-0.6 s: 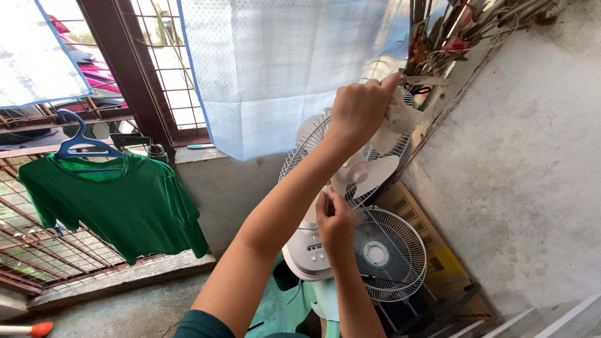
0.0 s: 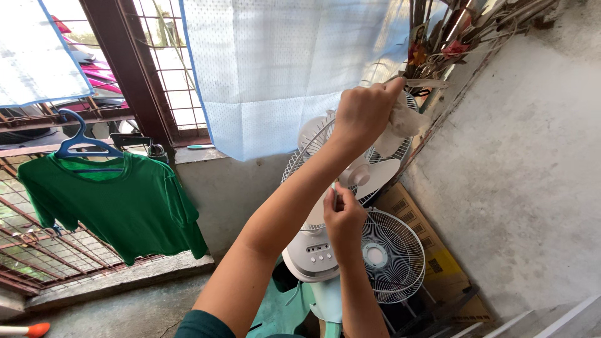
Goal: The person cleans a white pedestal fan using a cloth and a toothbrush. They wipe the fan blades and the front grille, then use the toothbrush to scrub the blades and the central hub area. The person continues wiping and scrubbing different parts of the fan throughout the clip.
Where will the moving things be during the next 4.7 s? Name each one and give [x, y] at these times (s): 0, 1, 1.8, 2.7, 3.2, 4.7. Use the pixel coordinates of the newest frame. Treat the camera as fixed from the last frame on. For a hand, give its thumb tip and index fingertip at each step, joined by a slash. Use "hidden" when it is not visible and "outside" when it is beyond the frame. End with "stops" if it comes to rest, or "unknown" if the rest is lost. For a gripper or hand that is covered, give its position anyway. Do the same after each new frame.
white electric fan: [338, 194] [337, 192] [337, 192] [321, 189] [309, 196] [245, 310]
white cloth: [402, 122] [401, 120] [398, 121] [350, 121] [325, 132] [243, 300]
small grey-handled toothbrush: [335, 195] [330, 200] [327, 203] [382, 218] [415, 167] [308, 270]
left hand: [384, 98]/[385, 92] [384, 97]/[385, 91] [380, 96]/[384, 88] [334, 102]/[335, 92] [307, 119]/[314, 100] [238, 279]/[243, 266]
right hand: [329, 190]/[333, 186] [325, 199]/[329, 195] [321, 209]/[326, 203] [378, 220]/[380, 205] [392, 161]/[411, 146] [300, 271]/[303, 267]

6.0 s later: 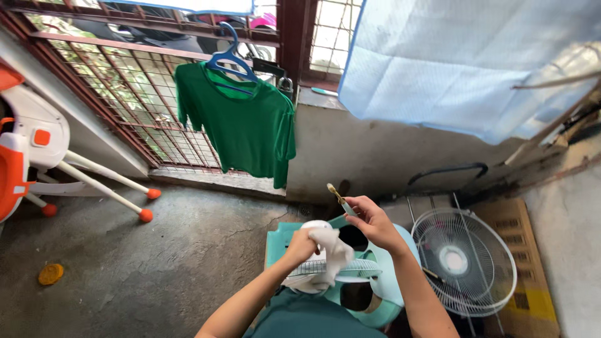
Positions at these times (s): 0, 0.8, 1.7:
white cloth: [329, 253] [323, 101] [324, 95]
small grey-handled toothbrush: [343, 202] [334, 93] [320, 102]
left hand: [319, 238]/[328, 235] [294, 201]/[293, 187] [287, 236]/[291, 227]
right hand: [348, 219]/[343, 202] [335, 99]/[337, 89] [329, 113]/[329, 98]

